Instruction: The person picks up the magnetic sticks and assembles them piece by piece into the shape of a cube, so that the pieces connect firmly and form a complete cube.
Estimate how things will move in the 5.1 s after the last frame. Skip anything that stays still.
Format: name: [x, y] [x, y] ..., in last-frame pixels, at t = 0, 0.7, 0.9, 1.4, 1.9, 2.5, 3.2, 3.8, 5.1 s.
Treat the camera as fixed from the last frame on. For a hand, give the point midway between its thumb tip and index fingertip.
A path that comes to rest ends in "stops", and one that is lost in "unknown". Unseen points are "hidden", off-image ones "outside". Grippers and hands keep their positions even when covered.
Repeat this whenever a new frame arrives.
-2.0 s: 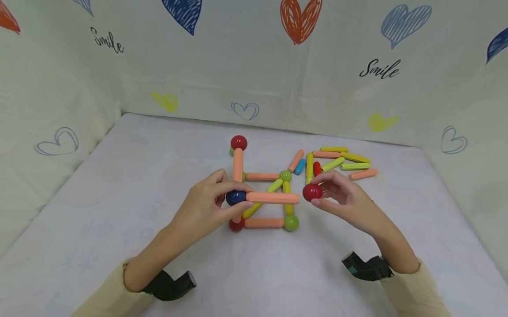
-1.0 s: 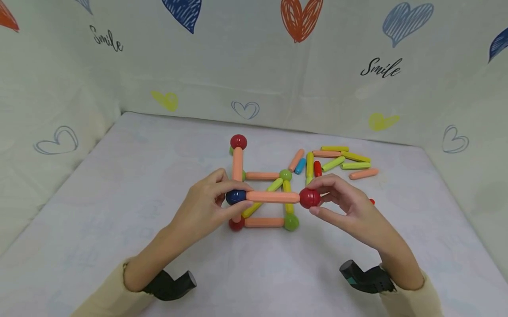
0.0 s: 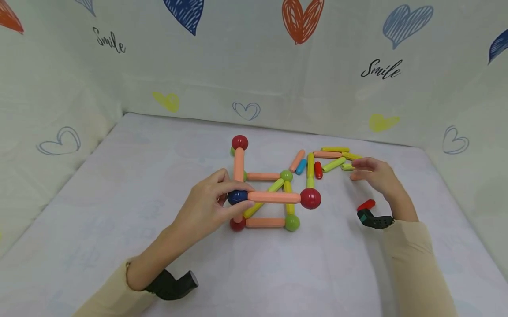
long salmon magnetic stick: hidden [364, 180] [361, 180] [325, 195] [299, 211] stops
right hand: [351, 167] [356, 182] [353, 180] [326, 189] [299, 208] [299, 208] [300, 208] [308, 207] [367, 207]

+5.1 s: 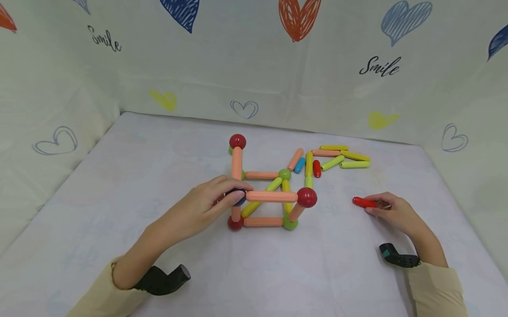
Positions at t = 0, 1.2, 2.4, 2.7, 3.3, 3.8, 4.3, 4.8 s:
short red magnetic stick: [365, 203] [313, 210] [254, 207] stops
right hand: [365, 206] [312, 218] [251, 206] [258, 219] [322, 225] [306, 159] [292, 153] [288, 164]

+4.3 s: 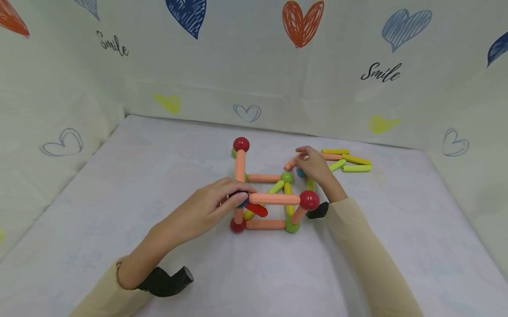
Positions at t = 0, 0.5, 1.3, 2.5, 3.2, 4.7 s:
long salmon magnetic stick: [293, 163] [293, 166] [303, 162] [286, 229] [274, 218] [273, 217]
right hand: [294, 156] [290, 167] [298, 163] [281, 235] [266, 224] [278, 228]

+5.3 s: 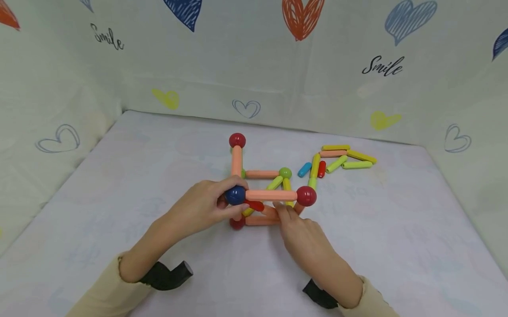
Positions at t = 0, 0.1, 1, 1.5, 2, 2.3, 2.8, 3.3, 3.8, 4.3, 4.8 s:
red magnetic ball: [306, 195] [306, 195] [307, 196] [306, 196] [297, 209] [276, 216] [258, 217] [258, 217] [253, 213] [238, 195] [238, 188]
long salmon magnetic stick: [298, 208] [298, 208] [297, 211] [296, 210] [289, 222] [271, 230] [257, 233] [257, 233] [253, 229] [240, 212] [240, 206]
short red magnetic stick: [255, 205] [255, 205] [253, 205] [253, 205] [246, 202] [235, 194] [231, 189] [231, 189] [231, 184] hidden hidden
long salmon magnetic stick: [272, 213] [273, 213] [275, 214] [276, 214] [267, 218] [252, 215] [242, 213] [242, 213] [240, 208] hidden hidden
left hand: [244, 204] [244, 204] [237, 195] [230, 231] [228, 222] [221, 207] [218, 201] [230, 232] [240, 224] [237, 199] [238, 196]
right hand: [274, 219] [272, 218] [289, 225] [288, 225] [280, 238] [267, 245] [266, 234] [293, 207] [289, 210] [287, 221] [287, 217]

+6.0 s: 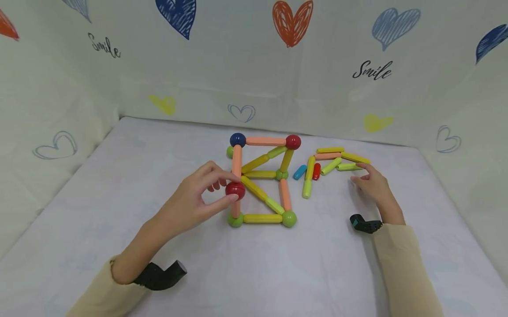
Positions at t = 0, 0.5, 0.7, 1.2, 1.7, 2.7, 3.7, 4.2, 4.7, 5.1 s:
long lime-green magnetic stick: [350, 167] [351, 170] [351, 173] [341, 187] [329, 182] [272, 192] stops
left hand: [234, 193] [232, 193] [231, 193] [231, 193] [231, 193] [232, 194] [232, 196] [234, 196] [217, 162] [219, 157]
right hand: [355, 172] [356, 171] [355, 175] [347, 192] [334, 189] [274, 199] [270, 199] [274, 196] stops

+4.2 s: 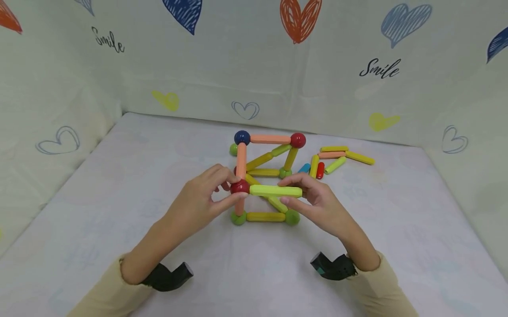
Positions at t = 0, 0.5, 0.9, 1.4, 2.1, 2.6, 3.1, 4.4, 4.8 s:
green magnetic ball: [233, 150] [233, 150] [233, 150] [234, 150] [234, 149] [234, 148] [216, 172] [278, 233] [284, 229]
left hand: [238, 194] [220, 160] [223, 154] [231, 147] [234, 146] [234, 147] [211, 175] [277, 238] [273, 233]

